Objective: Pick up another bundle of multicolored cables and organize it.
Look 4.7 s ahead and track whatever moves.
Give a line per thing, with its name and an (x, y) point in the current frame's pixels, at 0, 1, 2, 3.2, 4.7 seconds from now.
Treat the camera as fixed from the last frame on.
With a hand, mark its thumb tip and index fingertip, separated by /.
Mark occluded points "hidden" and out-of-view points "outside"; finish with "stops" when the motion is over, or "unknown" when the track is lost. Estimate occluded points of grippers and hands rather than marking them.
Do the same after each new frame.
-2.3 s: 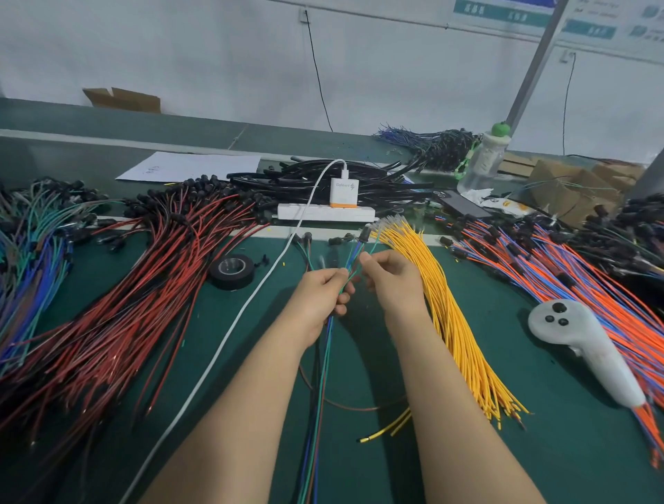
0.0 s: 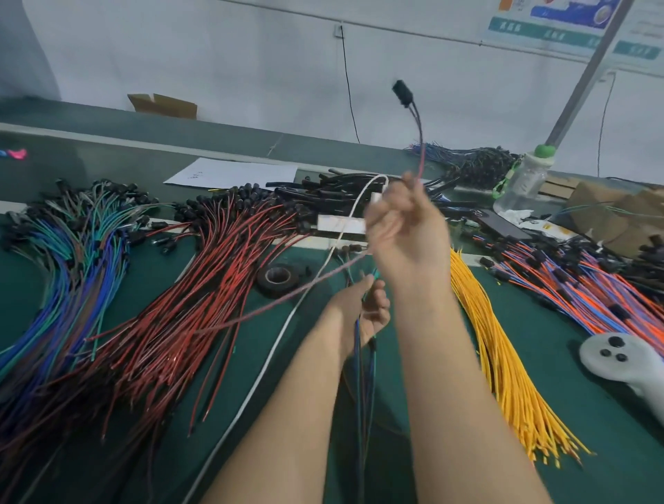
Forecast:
multicolored cable bundle: (359, 348) (349, 347) (424, 344) (476, 325) (404, 264)
left hand: (373, 283)/(378, 290) (336, 258)/(361, 263) (415, 233)/(430, 246) (471, 231)/(485, 236) (380, 167)/(396, 174)
right hand: (405, 184)/(401, 178) (459, 312)/(473, 303) (426, 258)/(421, 264) (525, 287)/(511, 282) (401, 197)/(388, 207)

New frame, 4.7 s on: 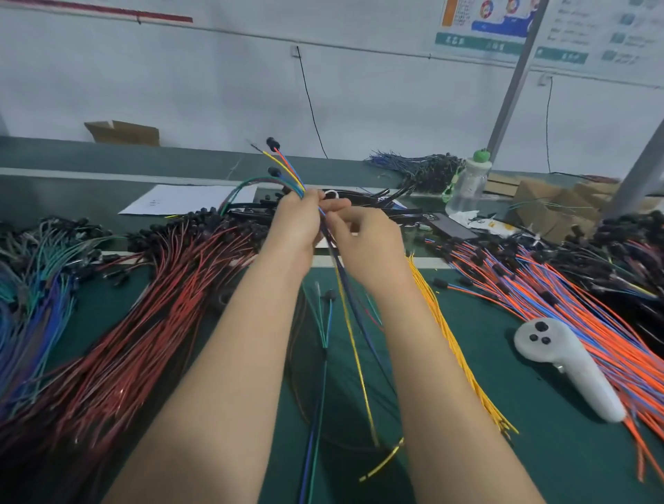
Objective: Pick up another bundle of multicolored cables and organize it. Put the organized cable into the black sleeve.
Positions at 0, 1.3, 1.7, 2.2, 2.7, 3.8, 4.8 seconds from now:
multicolored cable bundle: (341, 275) (420, 238) (424, 259) (420, 269) (423, 270) (455, 283) (488, 288)
black sleeve tube: hidden hidden hidden hidden (264, 199) (268, 256) (274, 239)
left hand: (312, 188)/(324, 194) (331, 227)/(339, 250) (273, 220)/(278, 212) (285, 218)/(292, 209) (263, 202)/(265, 199) (326, 264)/(330, 264) (327, 302)/(333, 295)
right hand: (330, 215)/(322, 224) (393, 214)/(378, 223) (391, 238)/(374, 243) (387, 248)/(369, 250) (389, 248)/(369, 250) (370, 273)/(366, 286) (445, 267)/(430, 269)

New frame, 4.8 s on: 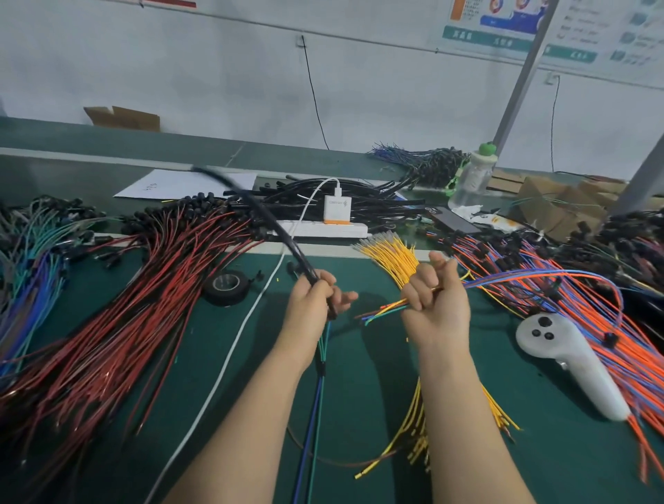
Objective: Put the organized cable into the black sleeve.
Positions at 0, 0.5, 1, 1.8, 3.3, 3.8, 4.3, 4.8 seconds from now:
multicolored cable bundle: (493, 280) (493, 284) (494, 293) (491, 298) (480, 303) (485, 302) (497, 310) (500, 313)
black sleeve tube: (272, 223) (373, 226) (359, 228) (368, 229) (353, 240) (295, 252) (299, 275) (289, 199)
left hand: (325, 291)/(332, 283) (390, 304)/(397, 294) (367, 289)/(381, 297) (380, 296)/(380, 299) (382, 287)/(384, 289) (348, 258)/(363, 265) (377, 277)/(376, 282) (359, 296)/(371, 280)
right hand: (448, 257)/(433, 259) (453, 262)/(442, 260) (446, 268)/(431, 272) (454, 267)/(436, 275) (433, 267)/(425, 277) (445, 263)/(436, 273) (462, 272)/(453, 276) (461, 275)/(452, 280)

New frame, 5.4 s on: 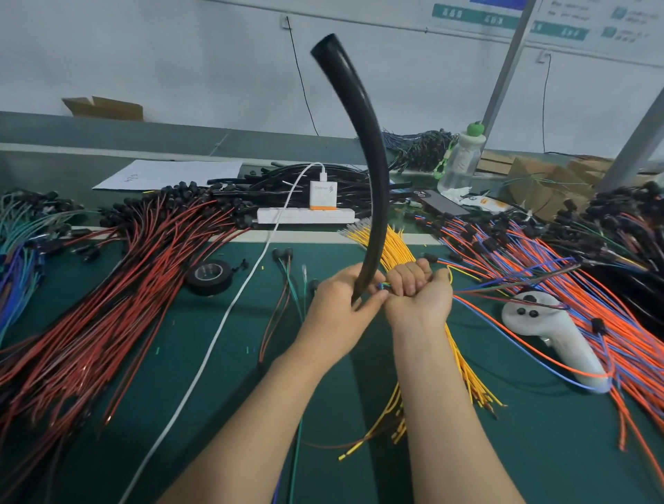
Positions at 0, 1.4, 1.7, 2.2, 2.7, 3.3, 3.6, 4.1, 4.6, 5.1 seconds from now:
multicolored cable bundle: (477, 294) (475, 295) (472, 293) (473, 290) (472, 293) (468, 287) (466, 288) (447, 269) (429, 274) (403, 269)
black sleeve tube: (378, 177) (287, 216) (283, 212) (229, 294) (244, 288) (239, 289) (243, 289) (244, 286) (230, 274) (214, 283)
left hand: (383, 292)/(384, 285) (371, 287)/(375, 282) (368, 283)/(375, 282) (323, 236)/(352, 254) (347, 250)/(368, 269) (363, 265)/(370, 263) (363, 268)/(372, 266) (366, 267)/(374, 263) (358, 263)/(364, 261) (338, 258)/(342, 263)
right hand: (437, 262)/(424, 268) (436, 261)/(424, 264) (433, 262)/(421, 265) (438, 259)/(420, 262) (441, 261)/(426, 261) (440, 256)/(408, 243) (440, 256)/(417, 258) (422, 239)/(384, 257) (435, 240)/(420, 261) (430, 242)/(415, 266)

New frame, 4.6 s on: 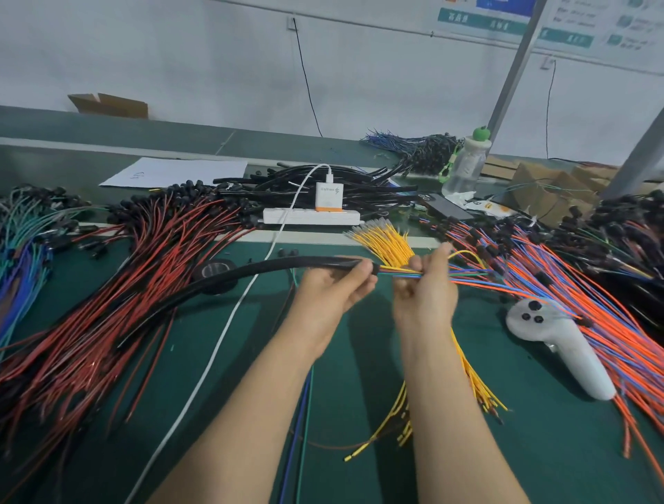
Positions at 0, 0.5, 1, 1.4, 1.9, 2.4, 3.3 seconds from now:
multicolored cable bundle: (436, 277) (410, 273) (400, 271) (393, 263) (406, 278) (386, 272) (411, 240)
black sleeve tube: (239, 273) (222, 282) (253, 253) (233, 258) (256, 264) (232, 257) (250, 262)
left hand: (366, 265)/(371, 263) (346, 260)/(350, 265) (334, 248)/(345, 240) (312, 240)/(324, 240) (345, 255)/(360, 255) (332, 245)/(347, 246) (341, 231)/(357, 231)
right hand: (442, 244)/(427, 265) (437, 245)/(422, 269) (420, 248)/(398, 258) (429, 249)/(418, 263) (400, 246)/(362, 236) (426, 255)/(408, 272) (384, 229)/(384, 232)

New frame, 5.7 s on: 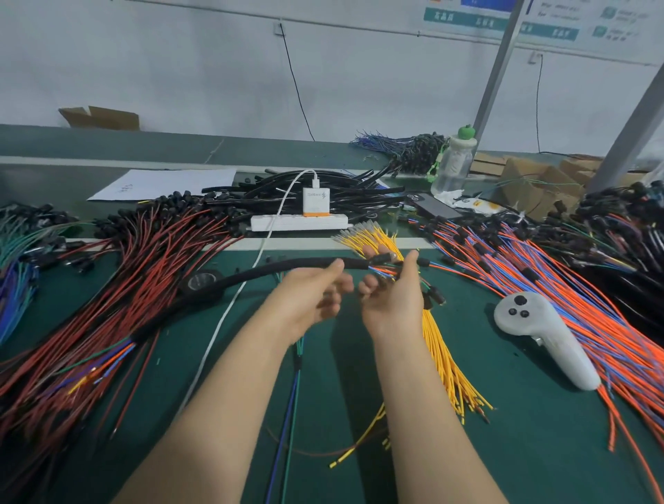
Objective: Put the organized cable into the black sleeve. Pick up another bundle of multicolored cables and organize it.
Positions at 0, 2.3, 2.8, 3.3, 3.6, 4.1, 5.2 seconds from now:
green, blue and brown cable bundle: (296, 385) (296, 385) (296, 385) (292, 370) (283, 362) (288, 368) (287, 376)

